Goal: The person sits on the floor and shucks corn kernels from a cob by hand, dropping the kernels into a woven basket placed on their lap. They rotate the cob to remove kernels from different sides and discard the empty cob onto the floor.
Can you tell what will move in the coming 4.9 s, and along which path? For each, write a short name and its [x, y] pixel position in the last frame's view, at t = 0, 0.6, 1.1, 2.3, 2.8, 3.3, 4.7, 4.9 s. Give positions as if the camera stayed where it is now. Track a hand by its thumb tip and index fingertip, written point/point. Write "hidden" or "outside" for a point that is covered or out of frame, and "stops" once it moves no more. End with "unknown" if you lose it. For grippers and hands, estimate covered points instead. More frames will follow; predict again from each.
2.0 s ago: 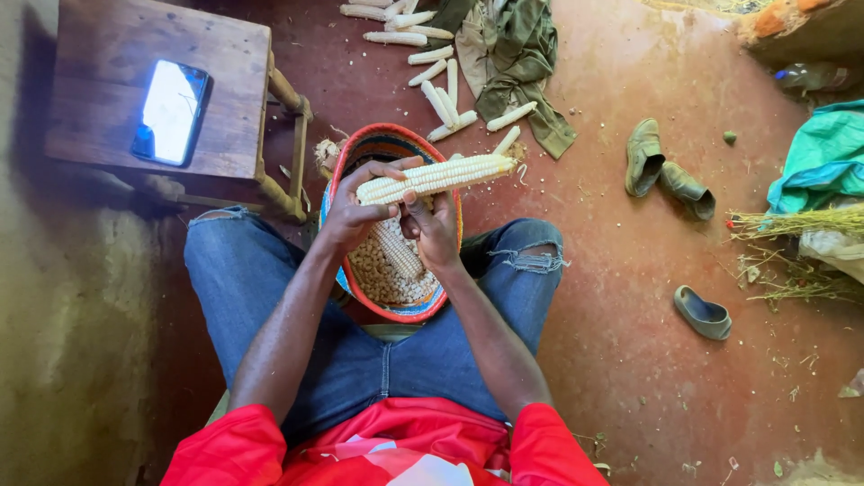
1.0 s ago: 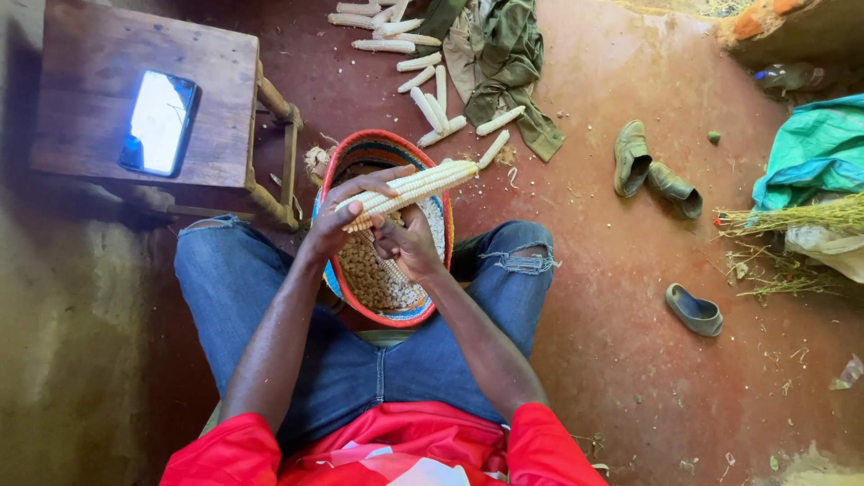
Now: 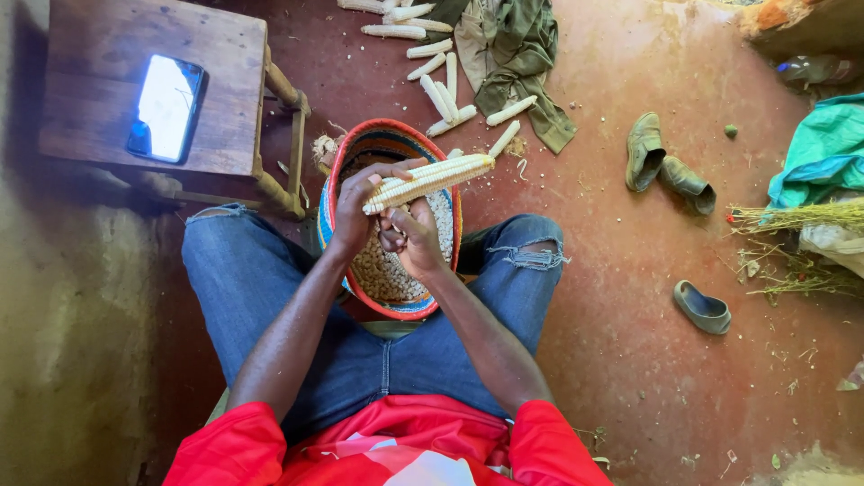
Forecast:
white corn cob with kernels: [429, 182] [427, 176] [432, 176] [440, 170] [436, 177] [408, 158] [376, 181] [373, 178]
left hand: [377, 181]/[408, 175] [382, 179]/[409, 183] [385, 182]/[408, 184] [396, 184]/[416, 188] [388, 183]/[408, 185] [351, 173]/[369, 172] [308, 166]/[328, 179] [305, 165]/[322, 177]
right hand: [390, 209]/[389, 189] [385, 209]/[388, 186] [386, 219]/[390, 184] [383, 220]/[393, 185] [379, 223]/[389, 184] [380, 216]/[373, 215] [445, 180]/[423, 157] [439, 184]/[425, 153]

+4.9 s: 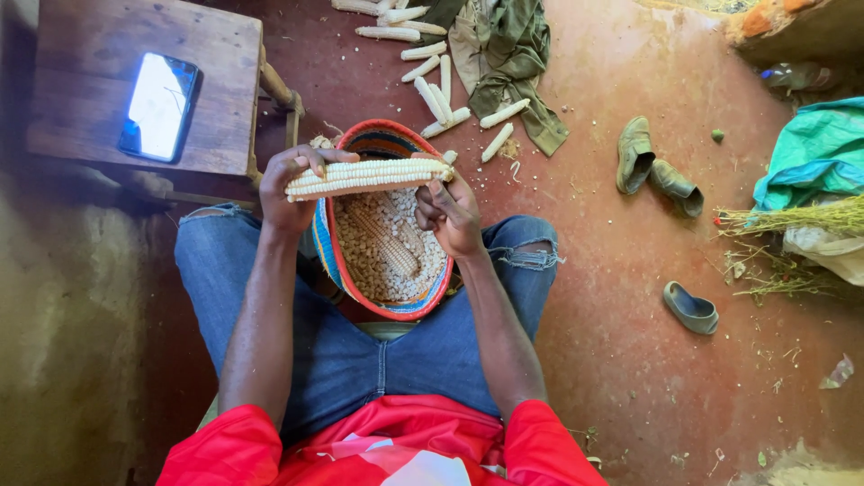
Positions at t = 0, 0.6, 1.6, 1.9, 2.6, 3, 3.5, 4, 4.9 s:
white corn cob with kernels: [369, 177] [380, 175] [376, 181] [373, 187] [369, 184] [371, 188] [374, 188] [377, 189] [382, 191]
left hand: [300, 163]/[317, 175] [276, 209]/[349, 134] [370, 195]/[356, 160] [379, 201]/[377, 159] [375, 201]/[373, 161] [381, 205]/[377, 163] [384, 206]/[379, 167] [387, 206]/[383, 166] [392, 212]/[389, 173]
right hand: [434, 182]/[420, 152] [461, 166]/[432, 175] [443, 174]/[428, 211] [439, 179]/[404, 187] [421, 199]/[408, 196] [423, 191]/[403, 178] [419, 196]/[415, 194] [418, 193]/[406, 194] [417, 204]/[433, 216]

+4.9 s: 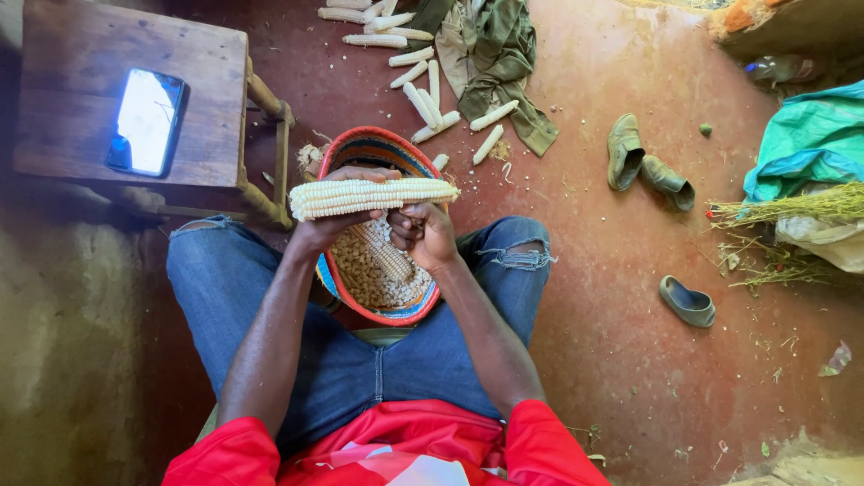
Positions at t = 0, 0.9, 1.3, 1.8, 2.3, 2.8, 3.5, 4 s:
white corn cob with kernels: [373, 196] [374, 197] [374, 195] [379, 196] [379, 196] [382, 198] [395, 195] [394, 192]
right hand: [408, 207]/[424, 219] [405, 203]/[412, 211] [404, 209]/[407, 211] [399, 202]/[387, 212] [400, 208]/[387, 211] [399, 195]/[382, 211] [407, 194]/[407, 201] [406, 203]/[409, 211]

